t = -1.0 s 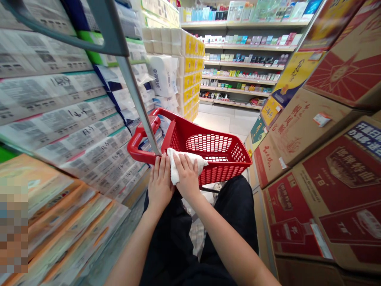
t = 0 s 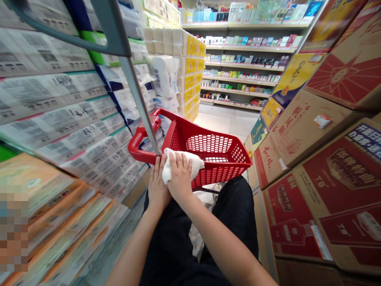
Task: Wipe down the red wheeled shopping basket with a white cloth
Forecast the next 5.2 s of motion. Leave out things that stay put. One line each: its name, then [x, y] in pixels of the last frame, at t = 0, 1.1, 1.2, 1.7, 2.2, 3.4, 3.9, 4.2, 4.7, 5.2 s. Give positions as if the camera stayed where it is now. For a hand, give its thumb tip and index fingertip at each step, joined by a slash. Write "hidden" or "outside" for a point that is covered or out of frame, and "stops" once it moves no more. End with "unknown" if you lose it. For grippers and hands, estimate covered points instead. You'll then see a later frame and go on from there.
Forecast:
white cloth: [182, 164] [213, 168] [199, 166] [206, 168] [207, 169] [219, 172] [247, 174] [237, 175] [234, 176] [232, 175]
left hand: [172, 176]/[171, 158] [172, 175]/[169, 156] [172, 176]/[168, 157] [169, 175]/[167, 156] [181, 175]/[184, 156] [197, 179]/[200, 163] stops
right hand: [173, 173]/[171, 153] [204, 179]/[202, 159] [192, 177]/[188, 156] [201, 177]/[195, 158] [201, 179]/[197, 160] [214, 183]/[209, 166] [246, 183]/[243, 169] [228, 186]/[227, 167] [230, 185]/[226, 170] [225, 186]/[222, 167]

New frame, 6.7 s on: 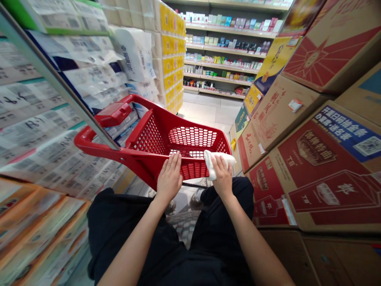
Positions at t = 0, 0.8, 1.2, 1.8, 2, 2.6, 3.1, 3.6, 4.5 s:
white cloth: [218, 163] [198, 163] [224, 163] [201, 162] [198, 162] [226, 163] [201, 163] [228, 162] [228, 163]
right hand: [215, 171]/[212, 157] [192, 173]/[186, 156] [221, 171]/[217, 157] [194, 173]/[190, 155] [191, 173]/[186, 156] [223, 174]/[221, 157] [197, 174]/[190, 157] [227, 173]/[224, 157] [226, 172]/[223, 158]

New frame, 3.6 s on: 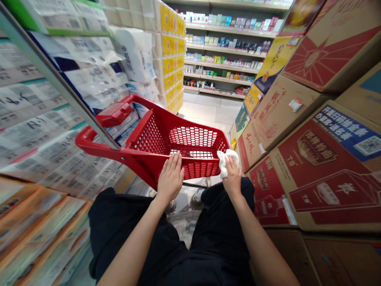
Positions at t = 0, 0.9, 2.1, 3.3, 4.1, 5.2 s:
white cloth: [229, 162] [229, 163] [227, 162] [198, 162] [222, 163] [204, 162]
right hand: [228, 173]/[225, 157] [227, 172]/[224, 158] [223, 173]/[222, 157] [191, 172]/[187, 155] [216, 174]/[213, 157] [197, 173]/[193, 155]

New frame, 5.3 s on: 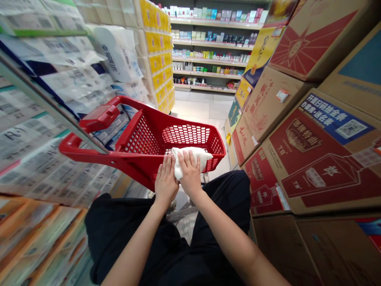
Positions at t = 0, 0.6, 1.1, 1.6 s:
white cloth: [191, 160] [223, 157] [190, 160] [225, 157]
right hand: [184, 169]/[179, 153] [222, 166]/[220, 152] [185, 169]/[178, 155] [224, 167]/[221, 152]

